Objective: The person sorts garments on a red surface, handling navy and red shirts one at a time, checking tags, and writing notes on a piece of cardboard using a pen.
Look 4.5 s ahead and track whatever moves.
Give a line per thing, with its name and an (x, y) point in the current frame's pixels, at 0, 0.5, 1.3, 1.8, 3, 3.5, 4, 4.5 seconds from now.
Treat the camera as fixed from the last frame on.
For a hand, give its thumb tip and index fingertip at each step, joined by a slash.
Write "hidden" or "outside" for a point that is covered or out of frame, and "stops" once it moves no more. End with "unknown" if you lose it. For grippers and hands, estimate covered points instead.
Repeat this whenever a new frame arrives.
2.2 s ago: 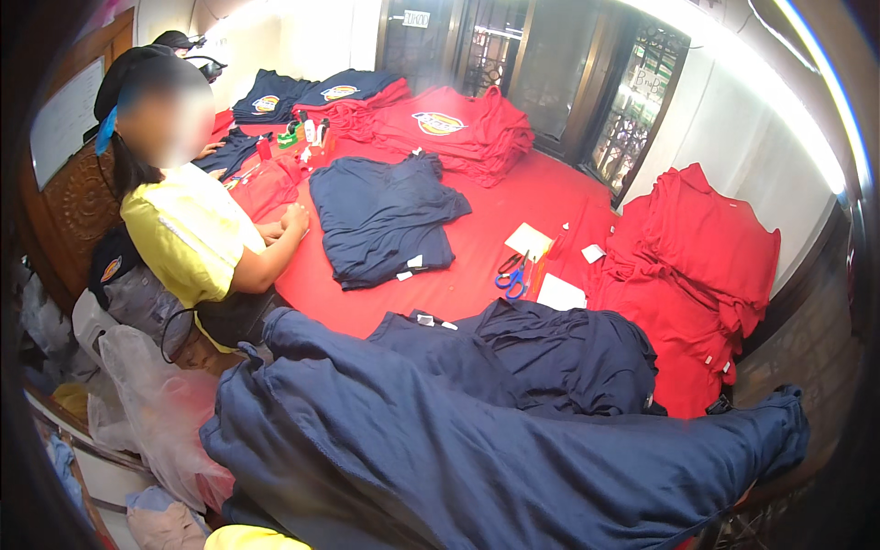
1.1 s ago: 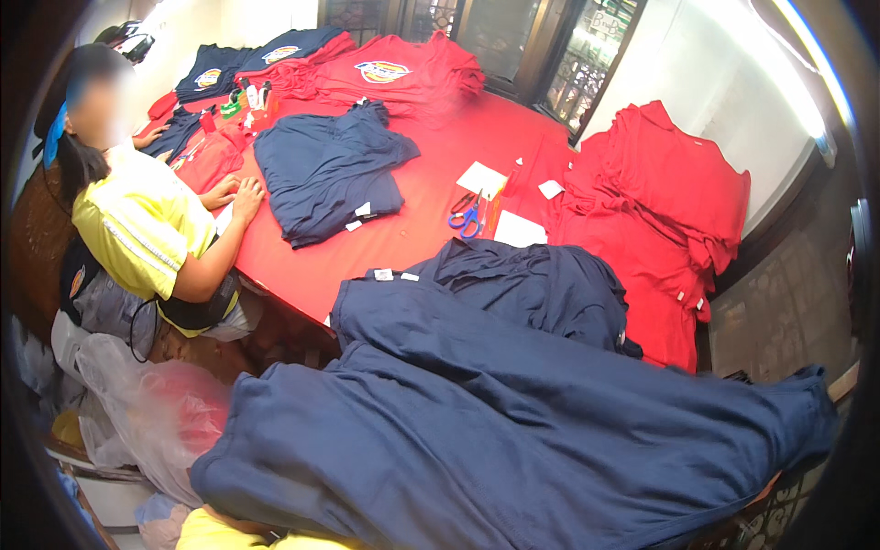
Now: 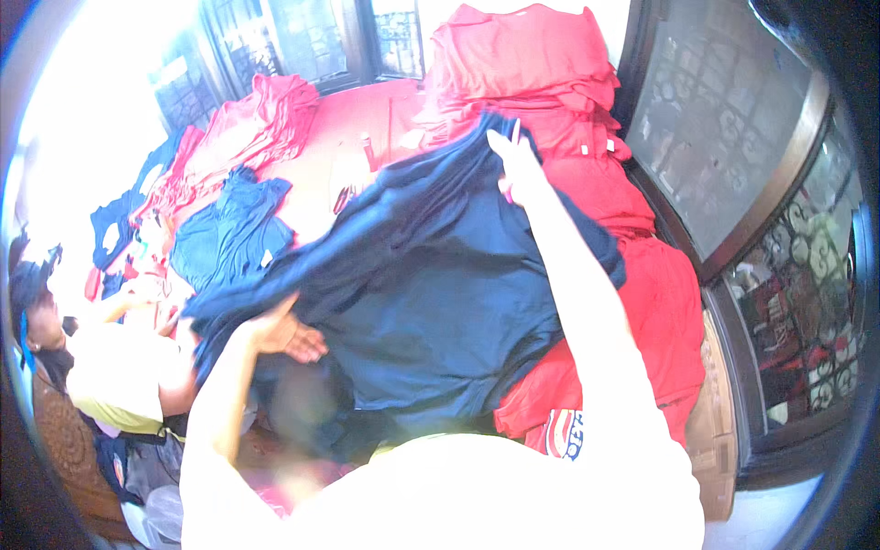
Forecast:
navy T-shirt: (406, 289) (396, 300) (347, 284) (285, 292) (146, 260) (146, 260) hidden hidden
pink marker: (516, 133) (462, 174) (392, 206) (441, 153) (309, 223) (281, 247) (346, 222) (391, 227)
ballpoint pen: hidden hidden hidden hidden hidden hidden (380, 165) (420, 186)
left hand: (307, 295)/(323, 338) (336, 290)/(325, 276) (369, 298)/(371, 238) (246, 274)/(256, 255) (212, 234)/(213, 225) (290, 246)/(299, 245) (348, 227)/(353, 238) (385, 235)/(381, 232)
right hand: (500, 140)/(505, 145) (481, 186)/(471, 174) (384, 225)/(383, 219) (452, 174)/(452, 154) (320, 241)/(319, 229) (372, 202)/(376, 198) (377, 173)/(375, 173) (411, 186)/(413, 196)

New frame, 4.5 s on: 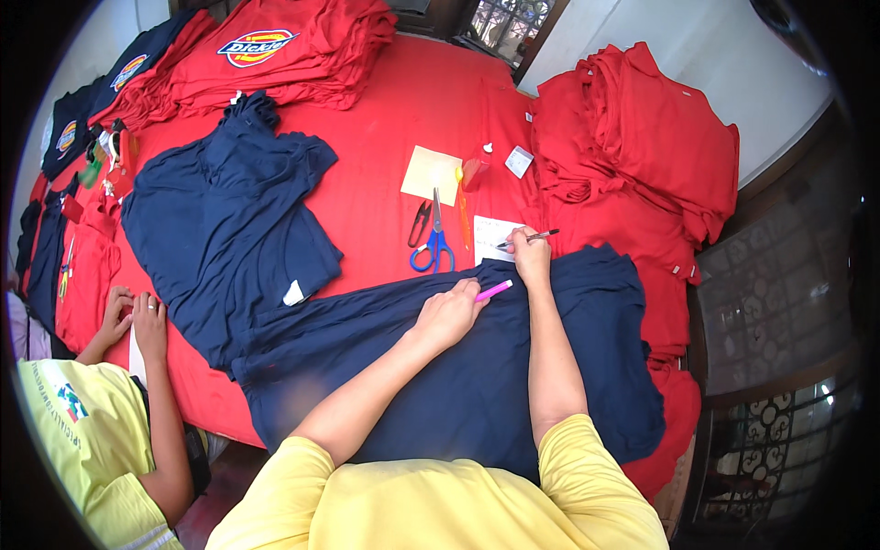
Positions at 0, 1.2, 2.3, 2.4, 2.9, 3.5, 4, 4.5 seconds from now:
stack of navy shirts: (467, 374) (467, 374) (467, 374) (467, 374) (441, 355) (454, 426) (442, 367) (465, 409)
pink marker: (491, 291) (436, 259) (442, 353) (471, 402) (509, 430) (595, 430) (544, 469) (549, 391)
ballpoint pen: (528, 239) (521, 233) (460, 230) stops
left hand: (484, 302)/(471, 287) (453, 275)/(446, 280) (423, 384)/(426, 373) (424, 438)/(418, 417) (353, 456)/(349, 436) (340, 531)/(352, 508) (290, 445)/(284, 429) (378, 502)/(406, 477)
right hand: (517, 233)/(509, 240) (509, 210)/(493, 237) (414, 354)/(392, 355) (458, 392)/(428, 395) (491, 435)/(496, 416) (590, 426)/(583, 405) (519, 477)/(538, 452) (517, 396)/(536, 383)

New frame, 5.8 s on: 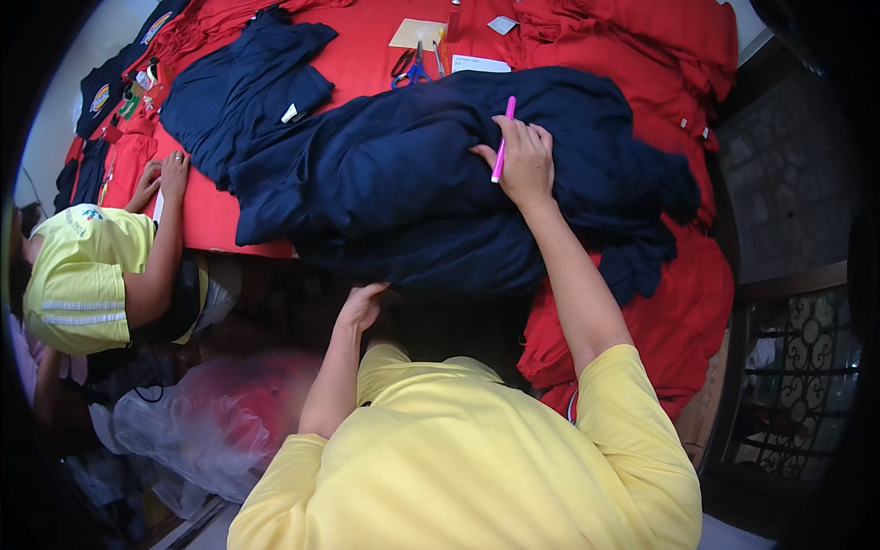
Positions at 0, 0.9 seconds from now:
stack of navy shirts: (454, 186) (452, 164)
pink marker: (503, 139) (563, 174)
left hand: (389, 292)/(391, 284) (325, 145)/(362, 131)
right hand: (477, 145)/(498, 117) (532, 165)/(537, 143)

